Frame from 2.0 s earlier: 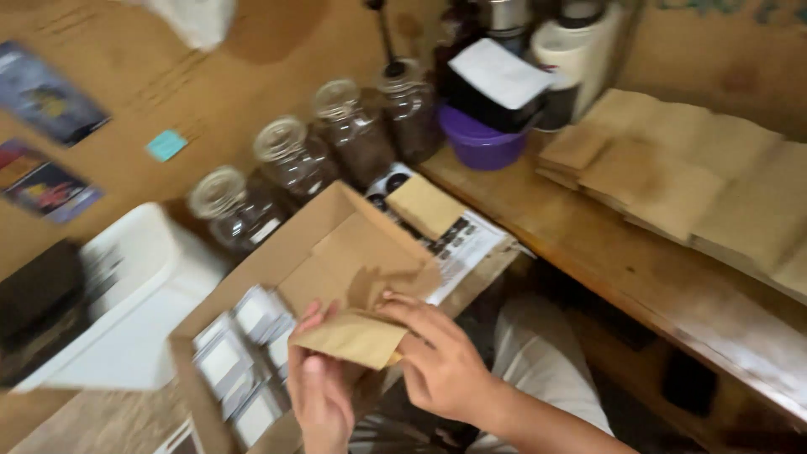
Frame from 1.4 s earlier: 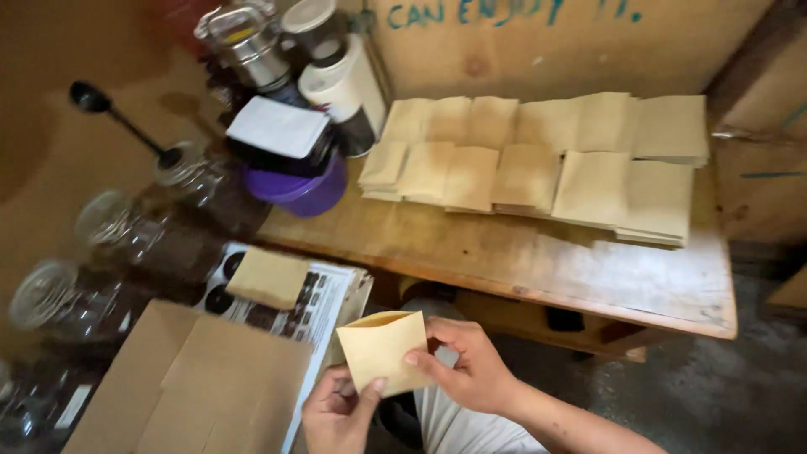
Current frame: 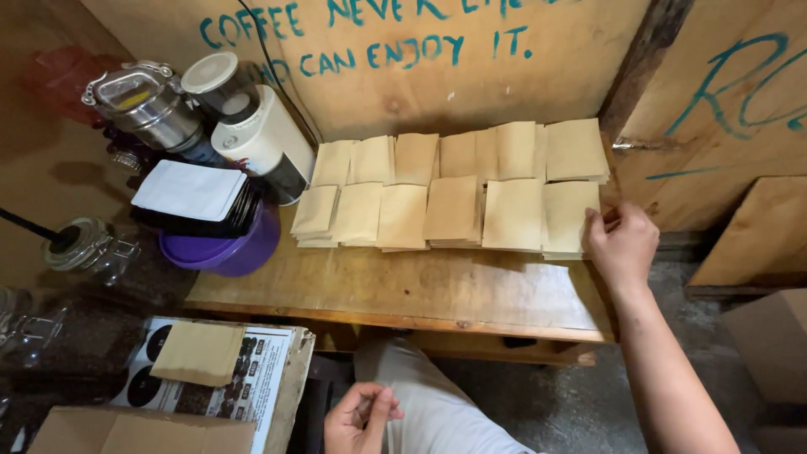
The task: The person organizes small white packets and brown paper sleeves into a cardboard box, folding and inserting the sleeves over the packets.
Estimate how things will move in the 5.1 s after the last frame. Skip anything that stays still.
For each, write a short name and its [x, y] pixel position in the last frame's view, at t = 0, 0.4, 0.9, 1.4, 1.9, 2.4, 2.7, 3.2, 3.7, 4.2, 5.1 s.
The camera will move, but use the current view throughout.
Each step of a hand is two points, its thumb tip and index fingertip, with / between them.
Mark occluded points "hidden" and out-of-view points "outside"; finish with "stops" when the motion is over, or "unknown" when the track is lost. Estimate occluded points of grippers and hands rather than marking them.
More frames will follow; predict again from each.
brown paper sleeve: [198, 352] [198, 352] [198, 352] [198, 352] [181, 356] [197, 331] [146, 349] outside outside outside outside
left hand: [386, 390]/[388, 398] [366, 415]/[362, 418] outside outside outside outside outside outside outside outside outside
right hand: [594, 211]/[606, 222] [611, 219]/[612, 202] [474, 278]/[460, 260] [225, 358]/[213, 349] [215, 367]/[231, 365] [221, 329]/[222, 328] [195, 347]/[181, 337] outside outside outside outside

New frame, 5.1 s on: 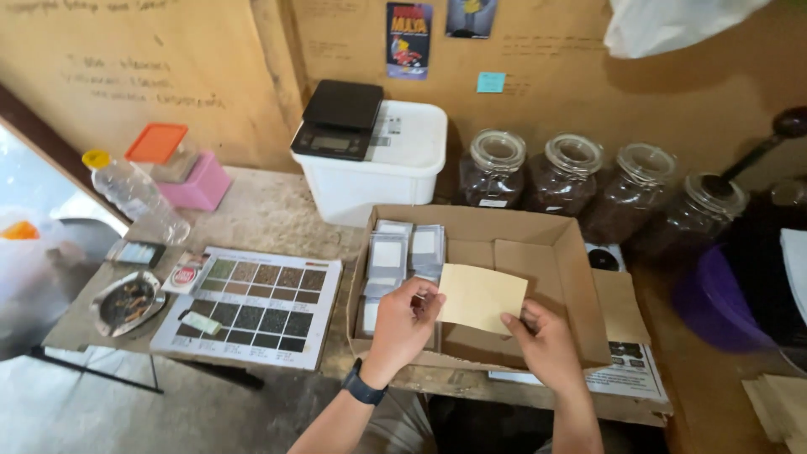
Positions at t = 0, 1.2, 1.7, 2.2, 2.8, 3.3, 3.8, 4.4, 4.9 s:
brown paper sleeve: [480, 299] [479, 294] [444, 284] [448, 285] [448, 282] [430, 271] [439, 272] [467, 279] [458, 296]
left hand: [442, 296]/[441, 296] [473, 319]/[463, 316] [466, 311]/[454, 313] [468, 306]/[460, 308] [467, 298]/[461, 305] [454, 304]/[455, 309] [462, 296]/[459, 301] [484, 306]/[480, 303] [445, 273]/[423, 240]
right hand: [505, 315]/[499, 301] [509, 316]/[507, 308] [467, 332]/[461, 298] [471, 331]/[464, 308] [472, 325]/[463, 310] [468, 299]/[468, 293] [475, 331]/[467, 299] [483, 332]/[476, 313] [455, 336]/[452, 327]

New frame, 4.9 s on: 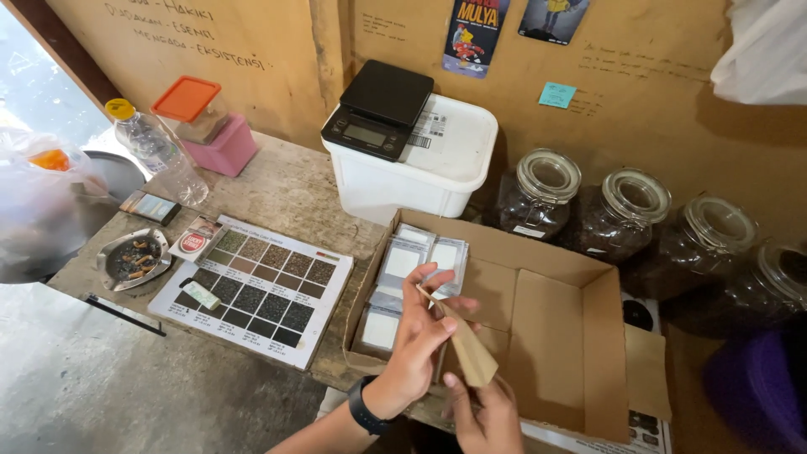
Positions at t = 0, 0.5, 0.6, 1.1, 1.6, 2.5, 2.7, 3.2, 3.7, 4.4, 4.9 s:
brown paper sleeve: [463, 340] [448, 337] [453, 337] [457, 339] [443, 334] [371, 283] [368, 282] [367, 280] [366, 278] [377, 286] [385, 295]
small white packet: [430, 302] [430, 302] [430, 302] [430, 302] [430, 302] [430, 302] [430, 302] [435, 298] [471, 304] [453, 325] [454, 326]
left hand: [453, 317]/[437, 270] [463, 323]/[441, 261] [462, 321]/[441, 259] [461, 328]/[447, 265] [434, 331]/[424, 265] [343, 274]/[349, 242] [341, 272]/[351, 240] [338, 271]/[350, 240] [338, 274]/[343, 242] [365, 298]/[344, 241] [379, 318]/[350, 249]
right hand: [451, 378]/[449, 364] [446, 388]/[454, 352] [443, 384]/[451, 342] [440, 383]/[453, 347] [428, 388]/[437, 372] [424, 324]/[455, 298] [427, 330]/[456, 300] [447, 312]/[453, 298] [492, 301]/[487, 282] [463, 332]/[458, 318] [465, 332]/[461, 318]

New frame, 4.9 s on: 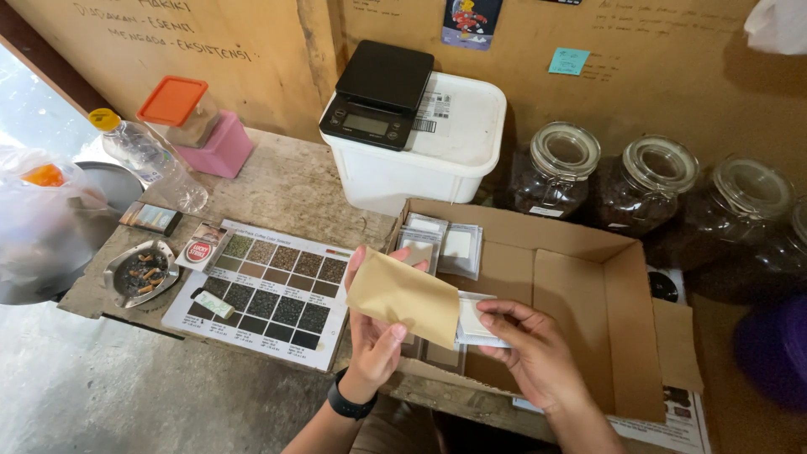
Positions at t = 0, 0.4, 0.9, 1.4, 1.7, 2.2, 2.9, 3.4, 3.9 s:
brown paper sleeve: [403, 298] [408, 306] [424, 322] [452, 302] [471, 311] [492, 328] [542, 344] [529, 354] [573, 382]
small white packet: [477, 320] [477, 324] [483, 338] [500, 347] [511, 365] hidden hidden hidden hidden
left hand: [400, 323]/[362, 250] [411, 337]/[373, 262] [430, 360]/[393, 283] [437, 292]/[431, 249] [451, 270]/[460, 257] [491, 294]/[497, 276] [532, 346]/[529, 297] [527, 370]/[531, 341] [570, 369]/[573, 361]
right hand: [487, 323]/[482, 309] [486, 322]/[477, 307] [482, 334]/[481, 292] [514, 347]/[506, 330] [532, 369]/[525, 355] [511, 375]/[516, 353] [591, 380]/[573, 369] [584, 377]/[581, 374] [656, 443]/outside

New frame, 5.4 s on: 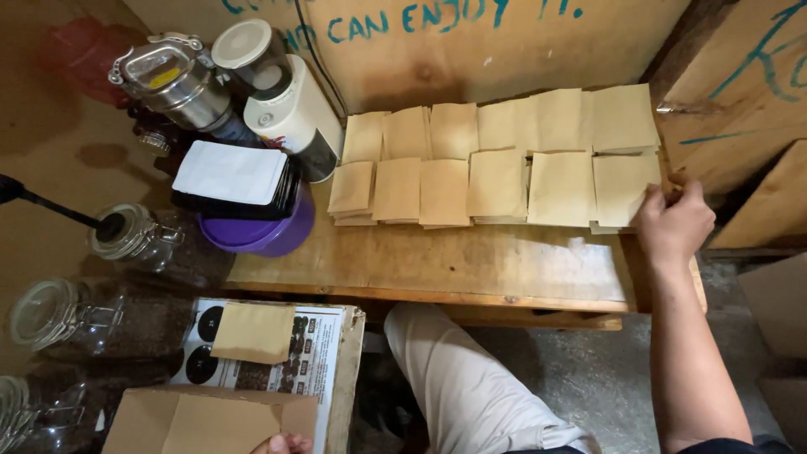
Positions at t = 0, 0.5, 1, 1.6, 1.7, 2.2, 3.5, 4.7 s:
brown paper sleeve: [253, 333] [253, 333] [253, 333] [253, 333] [253, 333] [255, 317] outside outside
right hand: [659, 186]/[671, 179] [663, 182]/[671, 181] [530, 268]/[569, 221] [255, 358]/[267, 338] [263, 352]/[279, 333] [292, 312]/[286, 321] outside outside

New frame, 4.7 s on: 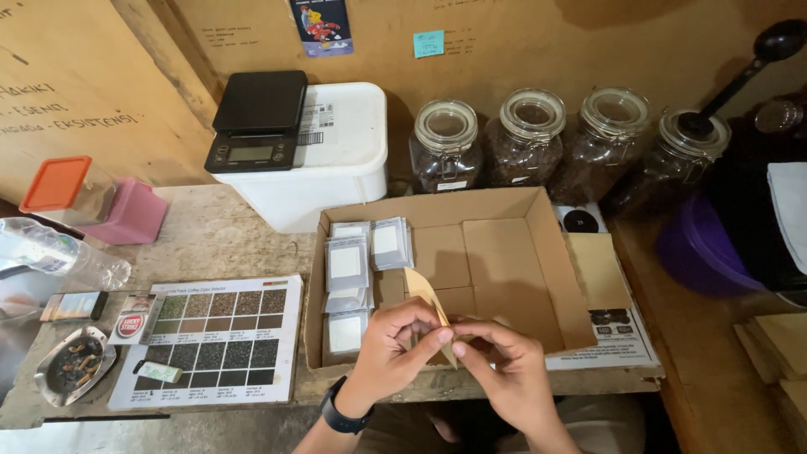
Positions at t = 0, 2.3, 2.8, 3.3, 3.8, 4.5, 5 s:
brown paper sleeve: [430, 310] [467, 287] [442, 319] [430, 313] [412, 310] [386, 307] [325, 301]
left hand: [450, 330]/[446, 336] [423, 321]/[408, 270] [394, 283]/[385, 249] [392, 283]/[388, 259] [389, 285]/[381, 250] [372, 294]/[358, 260] [290, 292]/[299, 268]
right hand: [454, 347]/[448, 333] [495, 317]/[491, 305] [459, 334]/[461, 325] [479, 332]/[468, 335] [450, 348]/[446, 351] [402, 357]/[407, 321] [394, 264]/[391, 263]

